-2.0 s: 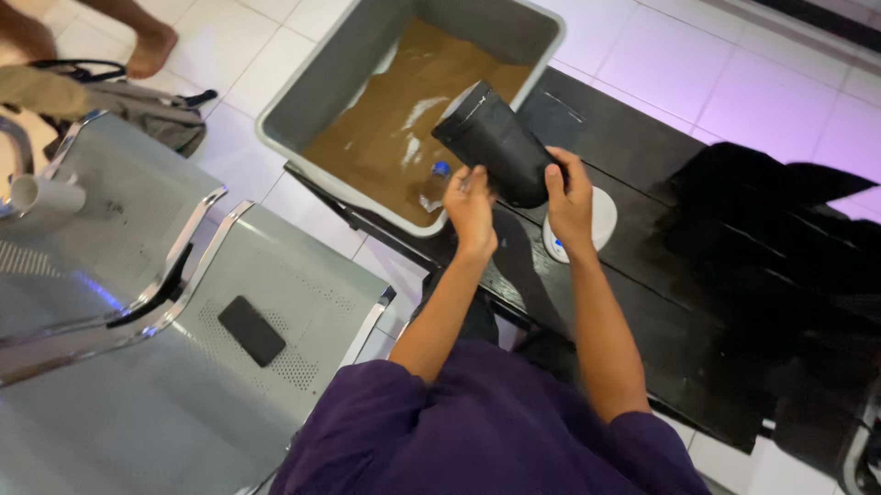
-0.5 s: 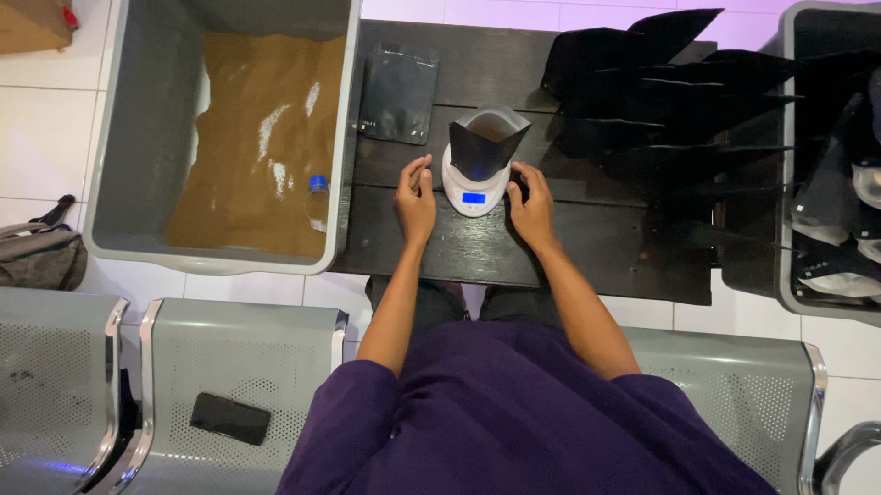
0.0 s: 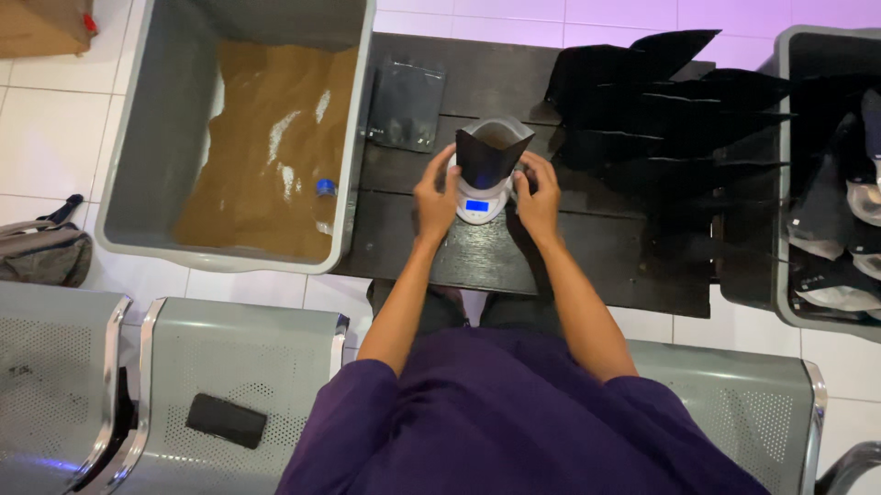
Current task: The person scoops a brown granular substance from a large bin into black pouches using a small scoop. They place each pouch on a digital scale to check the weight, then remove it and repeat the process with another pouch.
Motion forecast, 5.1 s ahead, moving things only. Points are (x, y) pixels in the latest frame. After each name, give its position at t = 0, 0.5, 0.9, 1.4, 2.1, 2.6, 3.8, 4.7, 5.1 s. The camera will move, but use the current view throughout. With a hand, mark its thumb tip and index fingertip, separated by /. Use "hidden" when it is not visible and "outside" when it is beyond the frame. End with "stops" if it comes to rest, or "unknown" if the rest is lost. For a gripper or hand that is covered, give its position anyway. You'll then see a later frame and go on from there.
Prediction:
black stand-up pouch: (490, 154) (429, 140) (355, 150) (345, 147) (460, 140) (493, 152) (495, 149) (357, 150) (361, 144)
left hand: (456, 166)/(452, 146) (408, 161)/(410, 157) (360, 177)/(360, 174) (356, 170)/(354, 165) (430, 152)/(427, 143) (440, 163)/(438, 147) (462, 157)/(461, 146) (372, 170)/(372, 165) (376, 170)/(370, 165)
right hand: (518, 170)/(519, 156) (460, 193)/(477, 145) (395, 182)/(385, 124) (383, 175)/(368, 115) (487, 156)/(486, 150) (524, 183)/(528, 161) (518, 161)/(517, 154) (399, 171)/(375, 116) (399, 175)/(388, 117)

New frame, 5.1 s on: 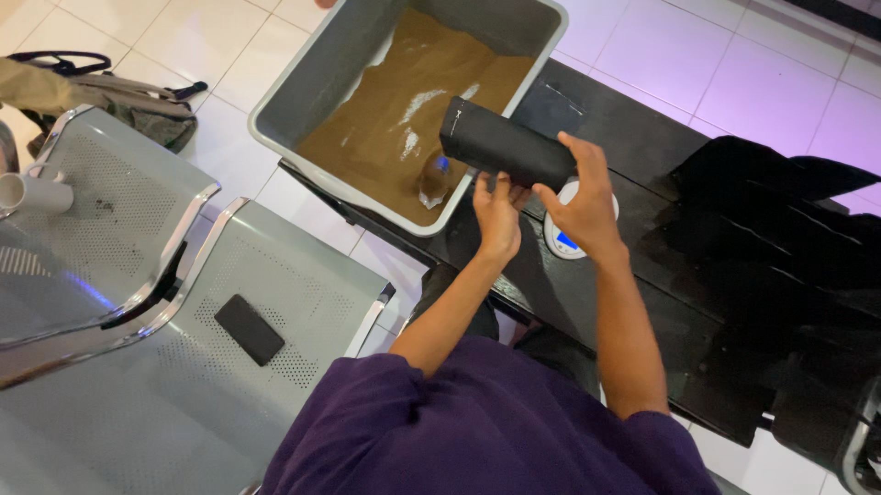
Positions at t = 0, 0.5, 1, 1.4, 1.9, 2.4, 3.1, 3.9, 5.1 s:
black stand-up pouch: (507, 144) (555, 161) (607, 194) (605, 193) (605, 193) (605, 193) (609, 213) (627, 277) (634, 272)
left hand: (503, 173)/(499, 166) (526, 172)/(530, 166) (581, 189)/(588, 173) (546, 186)/(554, 174) (546, 187)/(555, 176) (548, 189)/(555, 178) (606, 194)/(597, 191) (620, 269)/(627, 266) (632, 271)/(645, 266)
right hand: (538, 184)/(560, 132) (586, 191)/(589, 186) (625, 219)/(631, 212) (625, 232)/(632, 221) (623, 236)/(628, 225) (623, 236)/(629, 226) (650, 215)/(652, 229) (635, 277)/(641, 266) (654, 283)/(653, 277)

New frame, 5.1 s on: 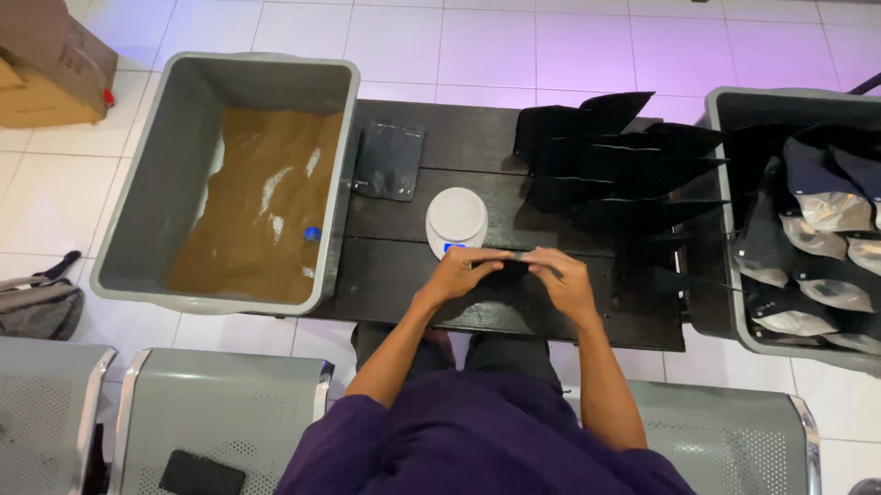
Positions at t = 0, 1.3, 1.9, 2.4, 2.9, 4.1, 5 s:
black stand-up pouch: (507, 263) (495, 109) (521, 111) stops
black stand-up pouch: (390, 159) (390, 159) (390, 159) (394, 155) (379, 133) (442, 235) (404, 254)
left hand: (503, 264)/(510, 256) (488, 120)/(481, 110) (515, 120)/(508, 97) (421, 170)/(398, 135) (379, 146)/(378, 138) (382, 263)/(359, 249) (432, 298)/(406, 256)
right hand: (526, 265)/(523, 261) (508, 229)/(513, 208) (501, 215)/(503, 195) (498, 215)/(499, 198) (499, 214)/(497, 201) (484, 235)/(482, 228) (432, 303)/(423, 271)

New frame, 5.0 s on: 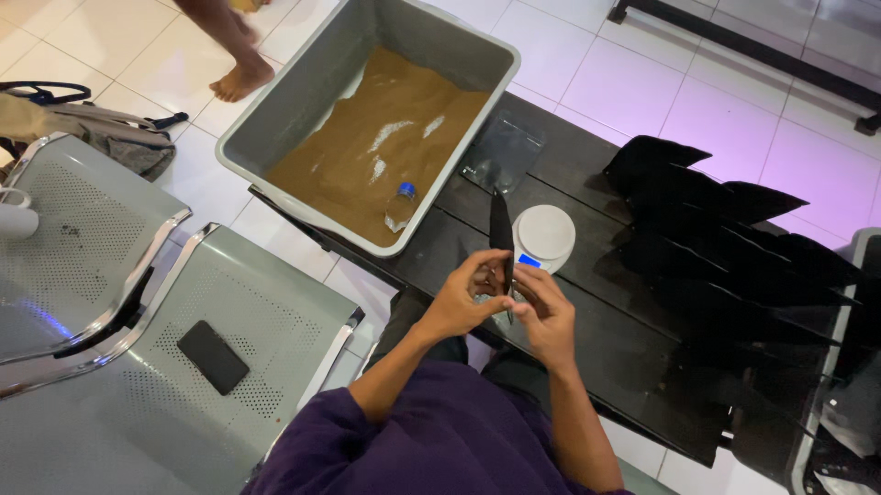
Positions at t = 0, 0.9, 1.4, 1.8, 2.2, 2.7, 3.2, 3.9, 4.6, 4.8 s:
black stand-up pouch: (501, 247) (525, 254) (533, 257) (548, 239) (562, 245) (564, 261) (570, 255) (504, 197) (280, 118) (282, 117)
left hand: (514, 301)/(504, 251) (512, 308)/(516, 263) (512, 300)/(507, 255) (544, 290)/(554, 263) (564, 330)/(585, 288) (535, 213)/(525, 191) (540, 208)/(535, 208) (483, 233)/(462, 172) (318, 120)/(243, 86) (324, 121)/(250, 91)
right hand: (514, 305)/(514, 271) (529, 299)/(519, 291) (557, 291)/(544, 310) (556, 317)/(546, 282) (557, 328)/(566, 289) (571, 336)/(581, 282) (576, 305)/(583, 268) (544, 256)/(535, 251) (422, 161)/(408, 170) (424, 203)/(410, 193)

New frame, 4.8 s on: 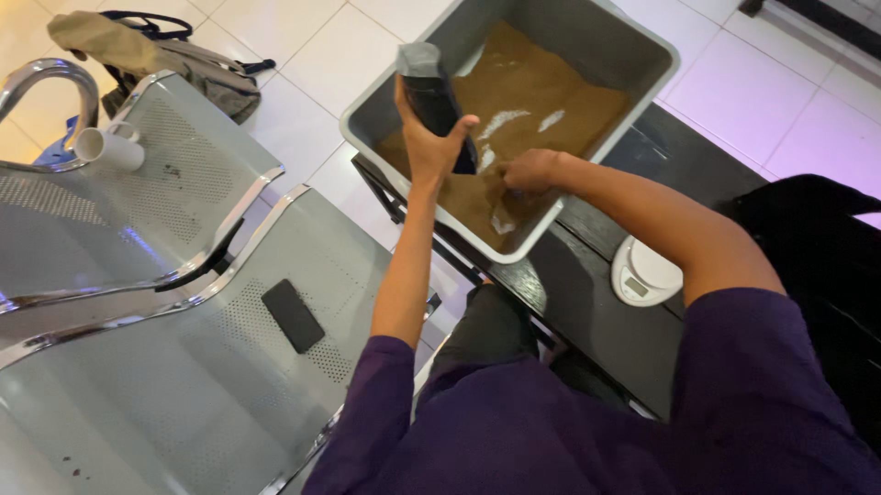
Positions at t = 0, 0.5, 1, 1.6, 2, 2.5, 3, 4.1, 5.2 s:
black stand-up pouch: (435, 107) (431, 102) (435, 106) (426, 102) (468, 101) (487, 116) (480, 120) (476, 109) (483, 122)
clear plastic scoop with blue cap: (507, 208) (494, 112) (465, 189) (467, 193) (518, 175) (505, 216) (562, 113) (509, 196) (518, 97)
left hand: (475, 116)/(399, 70) (475, 114)/(393, 71) (488, 126)/(392, 77) (473, 128)/(386, 76) (494, 130)/(432, 69) (501, 149)/(469, 78) (489, 160)/(463, 86) (498, 143)/(453, 72) (497, 160)/(469, 86)
right hand: (526, 201)/(511, 187) (499, 109)/(497, 85) (482, 180)/(463, 173) (491, 192)/(484, 191) (535, 167)/(523, 163) (524, 209)/(503, 208) (581, 113)/(571, 92) (523, 203)/(503, 191) (539, 103)/(529, 77)

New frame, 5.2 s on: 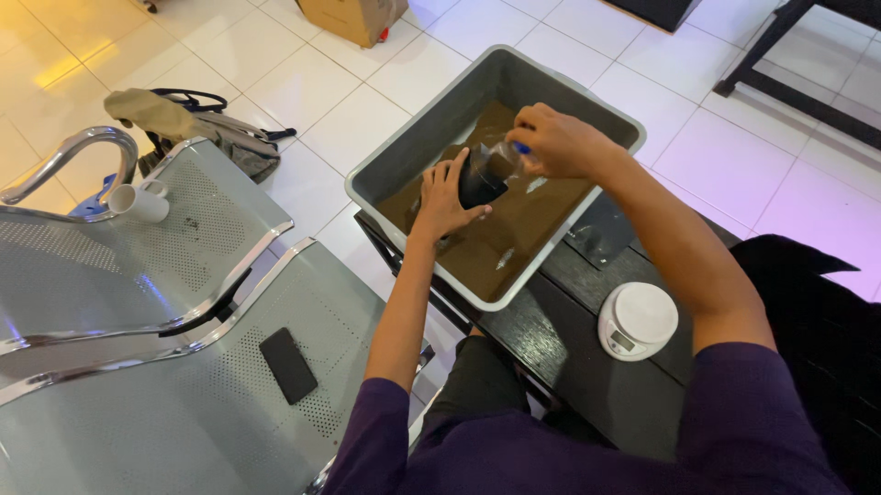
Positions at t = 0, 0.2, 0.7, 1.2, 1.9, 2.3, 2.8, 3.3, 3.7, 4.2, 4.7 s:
black stand-up pouch: (478, 179) (475, 176) (456, 156) (461, 158) (480, 175) (472, 165) (461, 157) (462, 158) (471, 168) stops
clear plastic scoop with blue cap: (504, 157) (511, 131) (492, 229) (505, 227) (499, 150) (517, 117) (481, 237) (509, 227) (521, 138) (518, 123) (520, 213)
left hand: (491, 212)/(465, 149) (487, 206)/(461, 148) (476, 177)/(430, 132) (479, 183)/(435, 135) (491, 209)/(468, 147) (485, 192)/(453, 140) (479, 181)/(436, 135) (480, 183)/(439, 136) (486, 194)/(457, 143) (485, 197)/(450, 143) (485, 195)/(448, 140)
right hand: (524, 162)/(515, 142) (532, 138)/(522, 120) (495, 244)/(485, 231) (525, 229)/(513, 227) (518, 157)/(510, 137) (538, 124)/(527, 100) (496, 229)/(484, 227) (532, 226)/(516, 217) (542, 148)/(530, 126) (539, 130)/(530, 113) (525, 222)/(523, 209)

